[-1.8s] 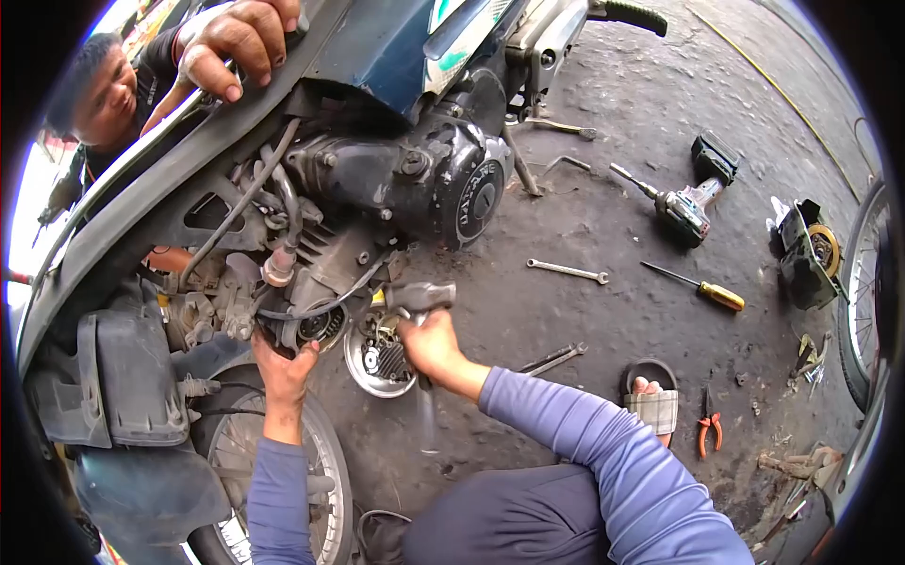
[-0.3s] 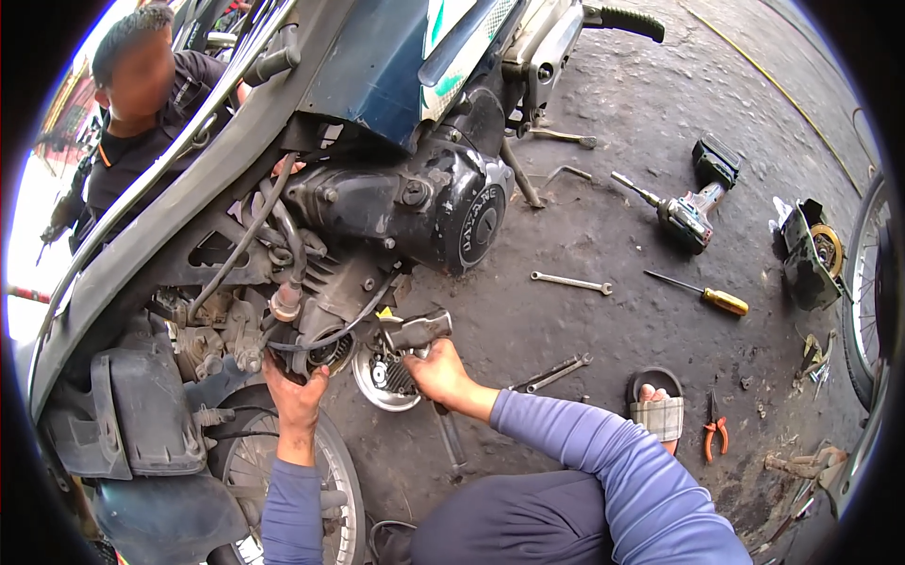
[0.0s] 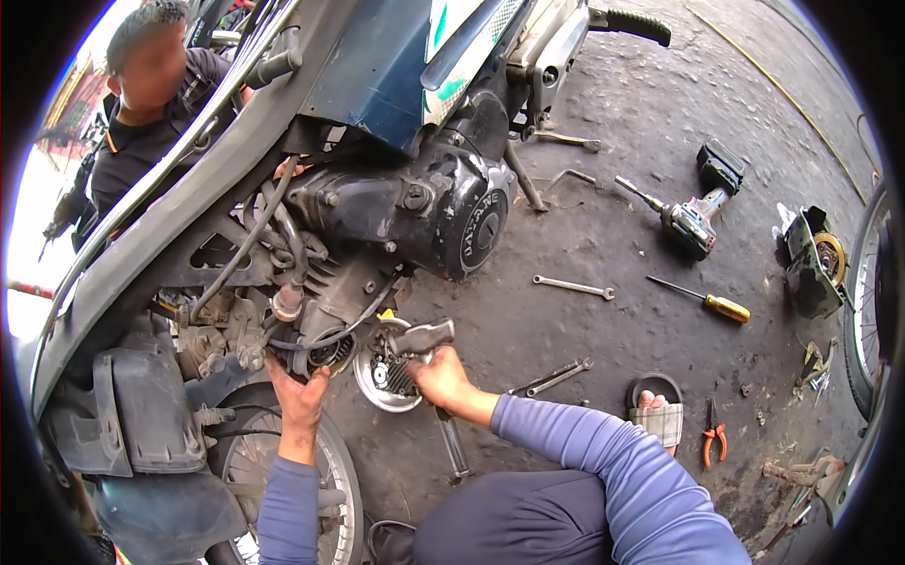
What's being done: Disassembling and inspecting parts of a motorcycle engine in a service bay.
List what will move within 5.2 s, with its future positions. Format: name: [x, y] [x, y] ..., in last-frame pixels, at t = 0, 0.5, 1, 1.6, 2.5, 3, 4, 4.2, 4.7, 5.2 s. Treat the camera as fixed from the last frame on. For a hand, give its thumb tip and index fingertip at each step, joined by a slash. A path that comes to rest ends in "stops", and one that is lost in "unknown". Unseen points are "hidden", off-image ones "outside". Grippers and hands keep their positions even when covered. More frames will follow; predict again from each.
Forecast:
steel hammer with metal handle: [423, 340] [483, 333] [429, 324] [444, 323] [442, 331] [414, 333] [429, 325] [441, 327] [415, 336] [440, 322]
left hand: [322, 368]/[281, 327] [341, 356]/[300, 320] [329, 367]/[297, 333] [333, 366]/[284, 320] [324, 369]/[276, 322] stops
right hand: [414, 358]/[418, 363] [500, 357]/[516, 354] [421, 346]/[426, 350] [426, 337]/[431, 342] [418, 343]/[418, 349] [412, 347]/[411, 349] [408, 343]/[406, 342] [413, 349]/[411, 346] [407, 355]/[406, 345] [411, 339]/[411, 330]

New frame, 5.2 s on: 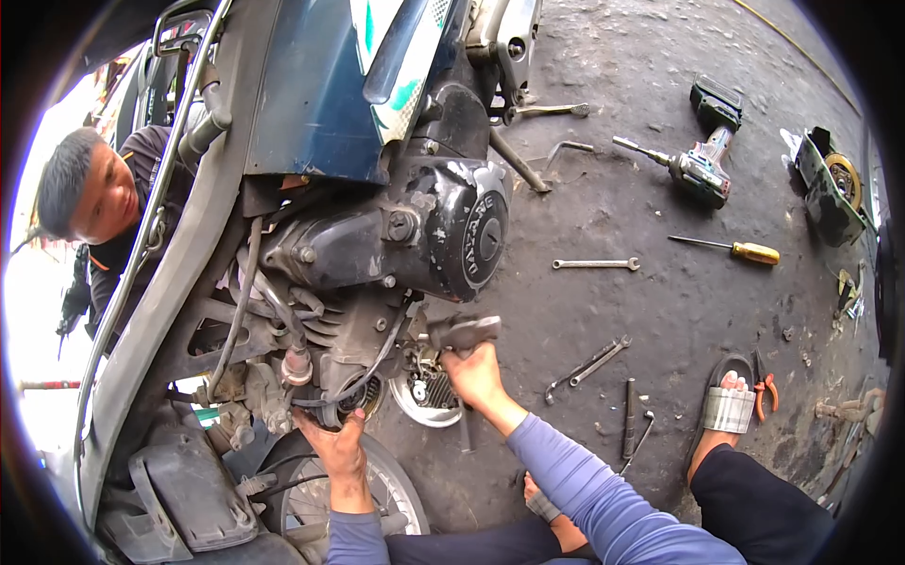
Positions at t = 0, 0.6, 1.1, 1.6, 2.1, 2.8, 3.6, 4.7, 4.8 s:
steel hammer with metal handle: [464, 335] [471, 336] [444, 345] [458, 348] [457, 350] [525, 329] [526, 343] [440, 351] [441, 352]
right hand: [438, 359]/[437, 348] [453, 357]/[450, 354] [435, 367]/[433, 361] [437, 369]/[436, 367] [445, 367]/[439, 363] [500, 339]/[502, 348] [511, 367]/[518, 373] [441, 368]/[442, 367] [438, 367]/[440, 366]

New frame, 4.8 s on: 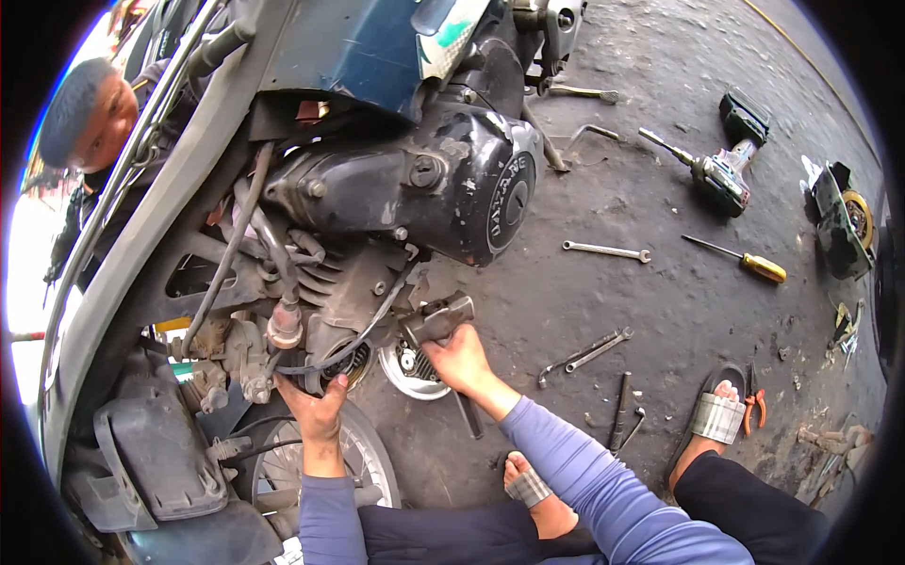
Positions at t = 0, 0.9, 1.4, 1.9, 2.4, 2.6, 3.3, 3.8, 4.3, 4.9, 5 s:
steel hammer with metal handle: [440, 321] [447, 325] [454, 322] [431, 342] [452, 319] [455, 316] [434, 332] [448, 325] [433, 335] [436, 334] [455, 324]
finned engine cylinder and head assembly: [345, 312] [347, 320] [342, 324] [340, 326] [339, 326] [337, 328] [332, 333] stops
left hand: [341, 375]/[287, 341] [343, 386]/[286, 345] [341, 386]/[282, 348] [337, 385]/[280, 348] [339, 389]/[280, 350] [338, 385]/[279, 348] [336, 389]/[276, 354] stops
right hand: [436, 335]/[436, 335] [435, 338]/[433, 329] [429, 350]/[429, 347] [428, 355]/[427, 350] [427, 345]/[424, 338] [430, 337]/[430, 332] [431, 345]/[424, 337] [424, 348]/[418, 337] [426, 353]/[423, 347] stops

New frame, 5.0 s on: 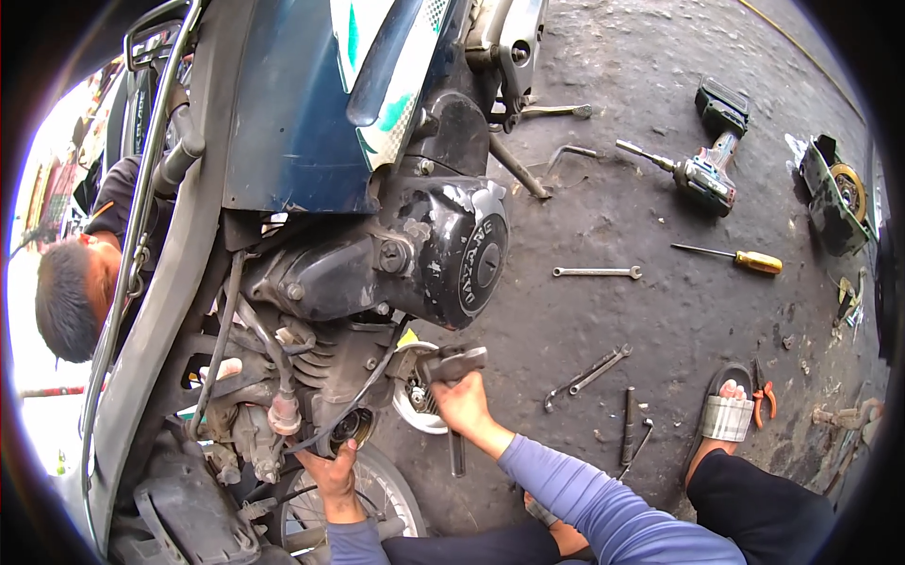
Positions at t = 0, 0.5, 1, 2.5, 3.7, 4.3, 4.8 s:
steel hammer with metal handle: [455, 364] [436, 380] [449, 371] [444, 373] [490, 373] [528, 338] [498, 331]
right hand: [431, 392]/[427, 386] [431, 391]/[428, 384] [429, 393]/[425, 384] [431, 394]/[428, 387] [478, 388]/[480, 385] [523, 354]/[531, 358] [495, 351]/[498, 353]

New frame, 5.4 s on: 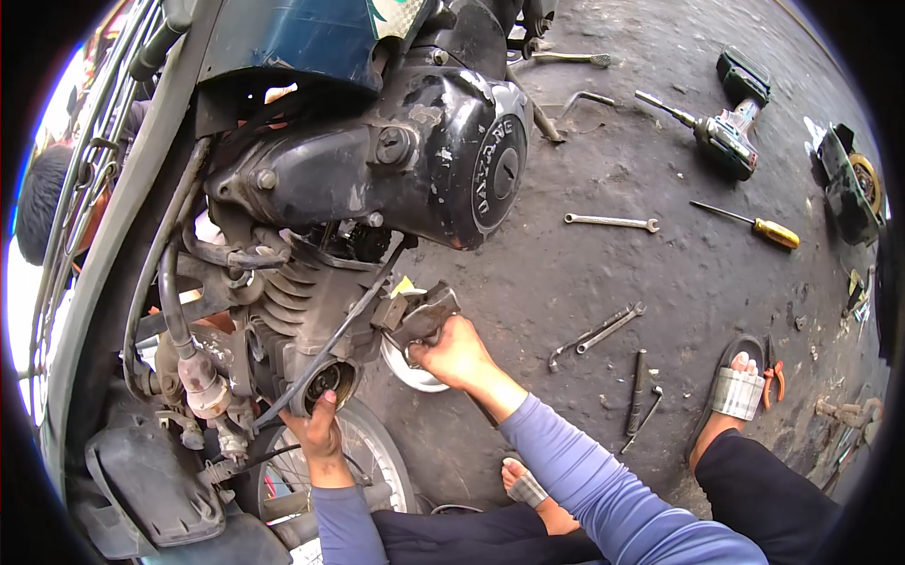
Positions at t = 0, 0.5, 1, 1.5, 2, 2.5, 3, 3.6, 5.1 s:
steel hammer with metal handle: [424, 316] [429, 325] [430, 328] [428, 333] [425, 332] [425, 328] [428, 336] [445, 320] [420, 334]
left hand: [332, 392]/[280, 364] [332, 396]/[261, 366] [331, 399]/[259, 372] [327, 396]/[265, 367] [323, 396]/[273, 381] [328, 398]/[276, 386] [326, 397]/[278, 385] [321, 400]/[273, 384] [317, 404]/[258, 384]
right hand: [421, 336]/[423, 324] [419, 342]/[416, 329] [423, 343]/[421, 330] [420, 347]/[417, 332] [422, 352]/[423, 339] [420, 351]/[420, 342] [420, 360]/[422, 354] [422, 357]/[418, 346] [417, 345]/[413, 331]

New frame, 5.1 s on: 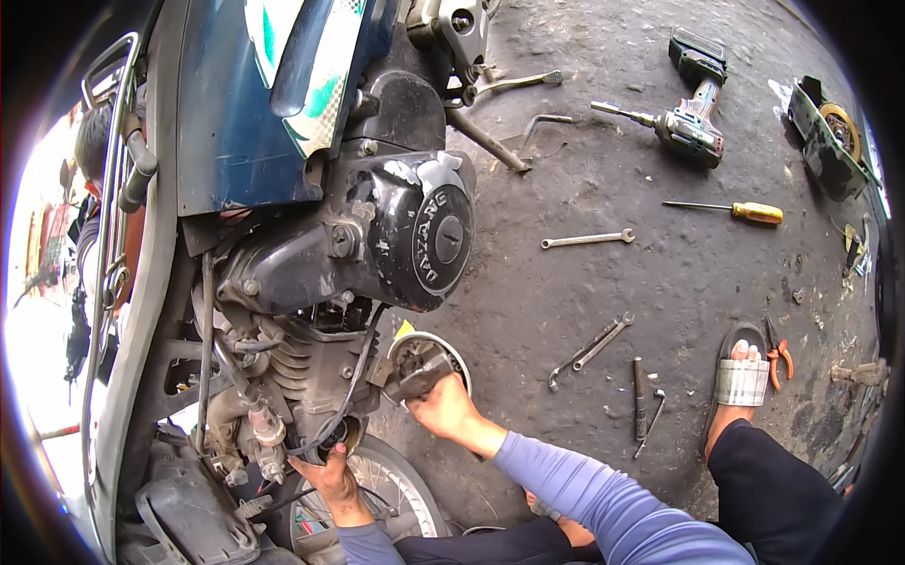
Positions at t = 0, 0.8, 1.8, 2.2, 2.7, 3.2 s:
steel hammer with metal handle: [420, 376] [441, 368] [449, 358] [429, 376] [431, 375] [437, 376]

